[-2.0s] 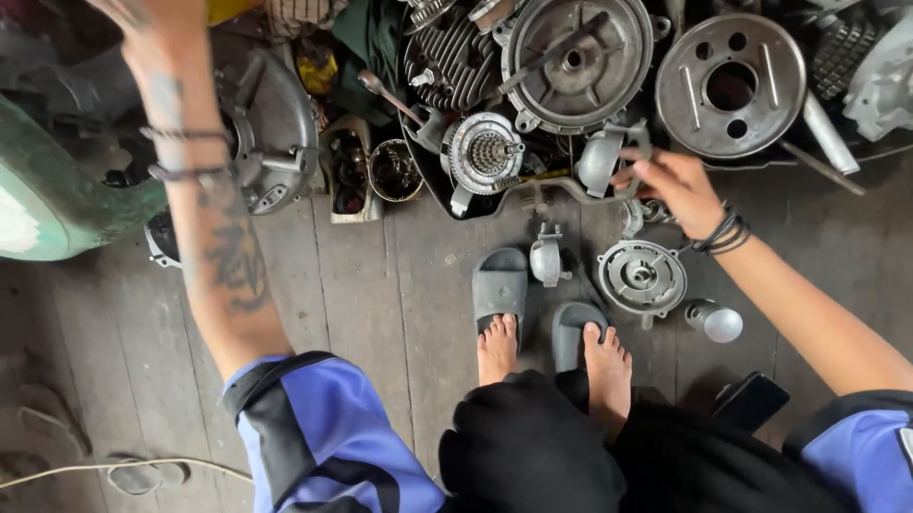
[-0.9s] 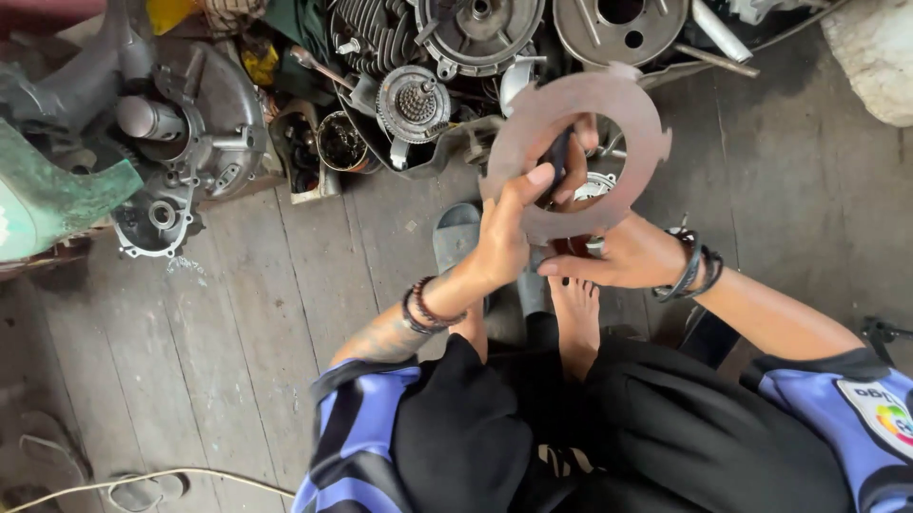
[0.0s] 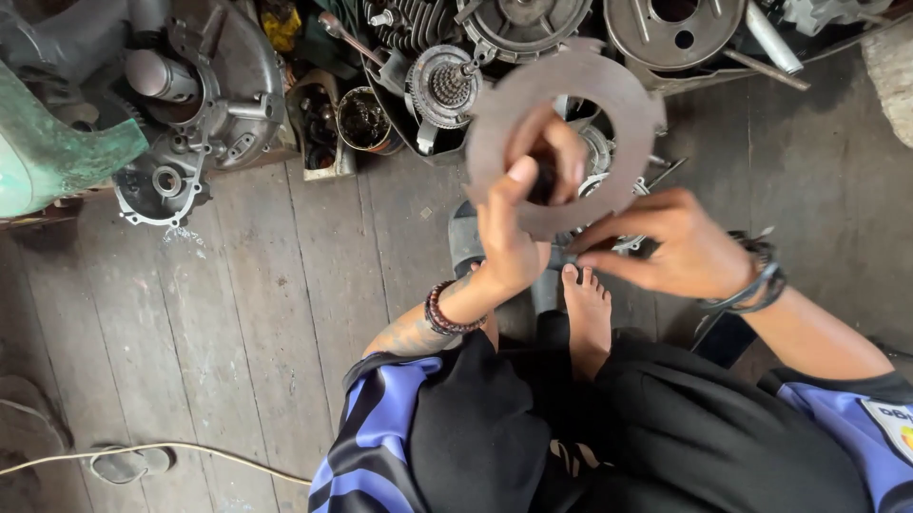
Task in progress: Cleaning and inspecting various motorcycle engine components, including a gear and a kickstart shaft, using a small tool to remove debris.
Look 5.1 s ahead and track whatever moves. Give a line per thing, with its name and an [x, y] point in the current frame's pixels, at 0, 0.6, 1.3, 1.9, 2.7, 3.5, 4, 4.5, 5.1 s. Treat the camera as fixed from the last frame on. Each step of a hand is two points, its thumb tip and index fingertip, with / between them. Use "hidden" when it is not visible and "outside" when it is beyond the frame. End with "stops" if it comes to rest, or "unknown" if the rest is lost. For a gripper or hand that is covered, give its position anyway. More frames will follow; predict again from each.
flat metal clutch ring with tabs: [564, 140] [579, 196] [620, 234] [619, 237] [628, 251] [626, 248] [625, 247] [623, 260] [621, 262]
screwdriver with clear blue handle: [559, 214] [747, 169] [783, 321] [783, 324] [786, 327] [802, 328] [785, 317] [784, 324] [813, 318]
left hand: [516, 167]/[552, 90] [572, 253]/[588, 100] [586, 277]/[665, 172] [587, 288]/[684, 178] [602, 285]/[692, 193] [601, 286]/[687, 186] [603, 282]/[683, 184] [598, 292]/[679, 198] [590, 305]/[678, 203]
right hand: [592, 265]/[585, 246] [650, 179]/[670, 179] [693, 252]/[717, 241] [689, 254]/[702, 247] [695, 244]/[706, 250] [692, 243]/[712, 252] [692, 235]/[708, 247] [705, 229]/[730, 230] [711, 224]/[736, 225]

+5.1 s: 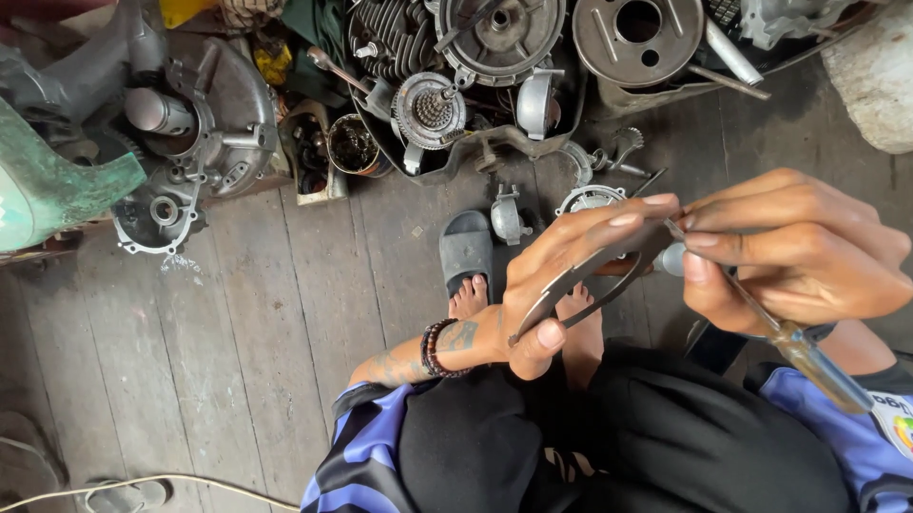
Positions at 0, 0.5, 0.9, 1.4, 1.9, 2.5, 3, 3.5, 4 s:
flat metal clutch ring with tabs: [591, 279] [556, 257] stops
screwdriver with clear blue handle: [773, 323] [727, 337] [700, 341] [705, 341] [714, 342] [719, 342] [714, 341] [718, 339] [717, 348]
left hand: [564, 321]/[638, 222] [532, 297]/[562, 173] [541, 290]/[552, 170] [504, 306]/[546, 192] [503, 310]/[548, 200] [513, 306]/[558, 194] [517, 306]/[559, 195] [511, 305]/[561, 192] [504, 298]/[568, 182]
right hand: [676, 240]/[697, 240] [635, 274]/[649, 269] [620, 269]/[633, 279] [619, 270]/[635, 287] [622, 278]/[640, 283] [619, 280]/[642, 287] [621, 276]/[640, 295] [621, 275]/[640, 287] [620, 284]/[634, 289]

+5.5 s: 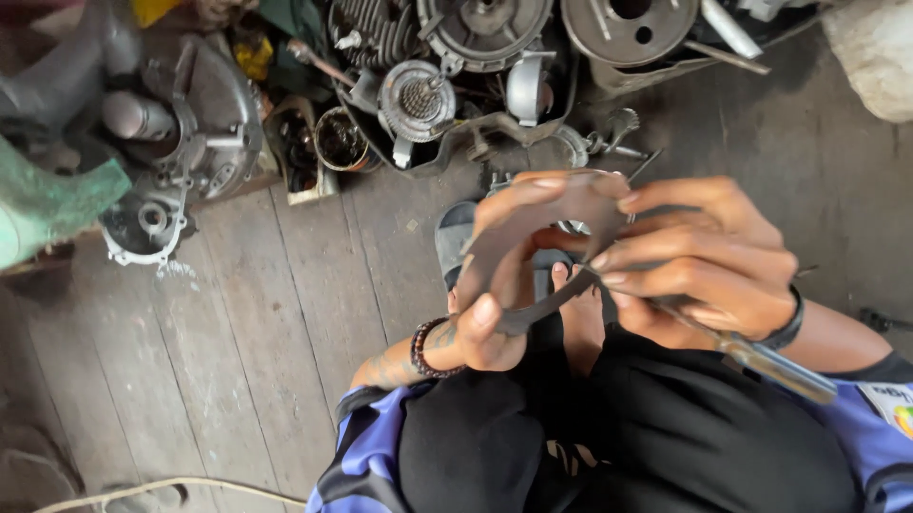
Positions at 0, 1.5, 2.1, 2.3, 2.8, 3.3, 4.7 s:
flat metal clutch ring with tabs: [542, 254] [642, 417] [563, 324] [668, 317] [846, 377] [625, 330] [653, 371]
screwdriver with clear blue handle: [716, 336] outside [894, 512] [853, 454] outside [809, 432] [869, 412]
left hand: [497, 301]/[555, 190] outside/[564, 320] [540, 369]/[593, 240] [594, 341]/[697, 205] [740, 441]/outside [571, 401]/[587, 255] [576, 453]/[659, 358]
right hand: [611, 271]/[614, 276] outside [779, 365]/[836, 395] [772, 321]/[802, 336] [841, 337]/[891, 343] [714, 316]/[741, 342] [765, 340]/[838, 337]

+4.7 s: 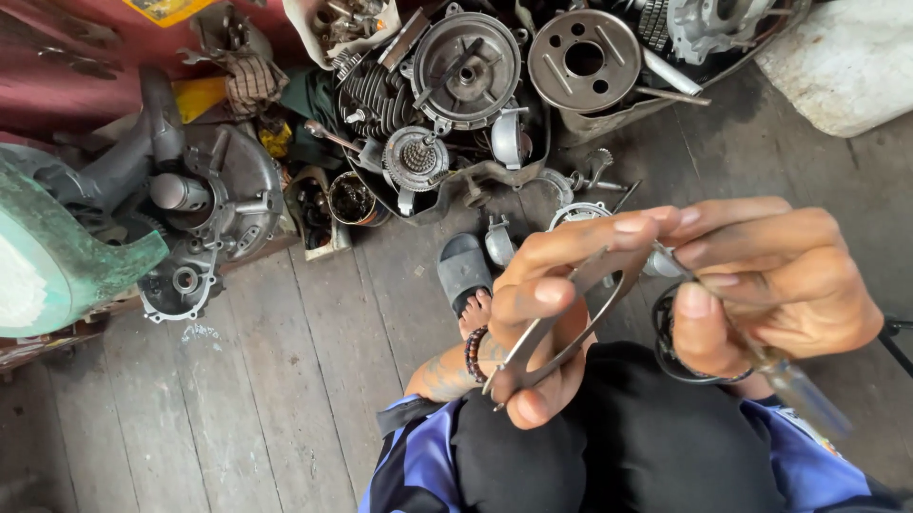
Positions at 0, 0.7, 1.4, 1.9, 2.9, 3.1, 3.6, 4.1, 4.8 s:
flat metal clutch ring with tabs: [568, 316] [571, 314] [542, 248] [529, 259] [561, 293] [565, 287] [567, 283] [563, 284] [553, 285]
screwdriver with clear blue handle: [756, 351] [761, 356] [763, 398] [739, 392] [775, 397] [780, 396] [768, 389] [762, 387] [746, 378]
left hand: [525, 401]/[558, 294] [532, 402]/[554, 274] [494, 355]/[504, 157] [499, 346]/[517, 176] [492, 389]/[576, 239] [503, 383]/[575, 234] [501, 380]/[573, 230] [495, 376]/[564, 220] [505, 379]/[557, 222]
right hand: [675, 305]/[725, 295] [688, 295]/[768, 282] [665, 325]/[696, 327] [629, 335]/[643, 341] [679, 319]/[704, 329] [683, 309]/[706, 328] [675, 301]/[684, 331] [663, 298]/[666, 327] [644, 304]/[649, 323]

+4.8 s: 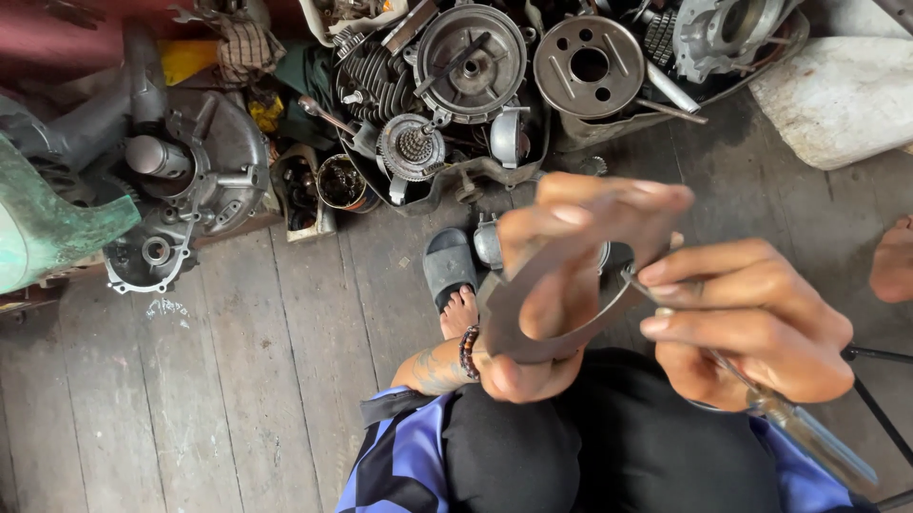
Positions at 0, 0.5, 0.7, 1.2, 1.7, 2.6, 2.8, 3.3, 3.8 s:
flat metal clutch ring with tabs: [578, 279] [626, 306] [628, 307] [543, 232] [534, 240] [535, 266] [543, 265] [535, 256] [543, 289]
screwdriver with clear blue handle: [753, 388] [785, 378] [770, 358] [682, 106] [725, 245] [650, 336] [661, 324] [636, 339] [656, 384]
left hand: [517, 374]/[590, 214] [643, 384]/[653, 240] [709, 326]/[659, 226] [441, 249]/[562, 125] [463, 274]/[566, 147] [505, 347]/[564, 190] [518, 348]/[575, 192] [492, 338]/[564, 185] [518, 371]/[587, 212]
right hand: [652, 308]/[659, 327] [715, 284]/[755, 297] [717, 261]/[741, 267] [581, 143]/[607, 167] [706, 249]/[668, 226] [596, 317]/[579, 290] [604, 324]/[592, 296] [572, 305]/[572, 301] [591, 356]/[594, 340]

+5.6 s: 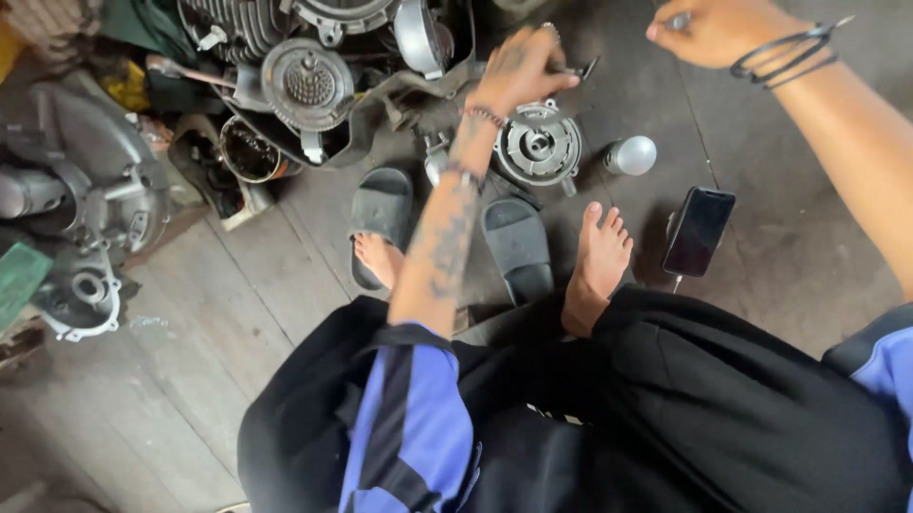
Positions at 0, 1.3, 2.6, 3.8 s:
flat metal clutch ring with tabs: hidden [518, 150] [511, 154] [512, 126]
screwdriver with clear blue handle: [676, 23] [568, 90] [568, 79] [584, 37]
left hand: [563, 89]/[547, 71] [504, 117]/[498, 150] [518, 154]/[515, 140] [505, 110]/[516, 103]
right hand: [654, 31]/[663, 26] [557, 94]/[579, 103] [554, 79]/[574, 89] [575, 38]/[592, 48]

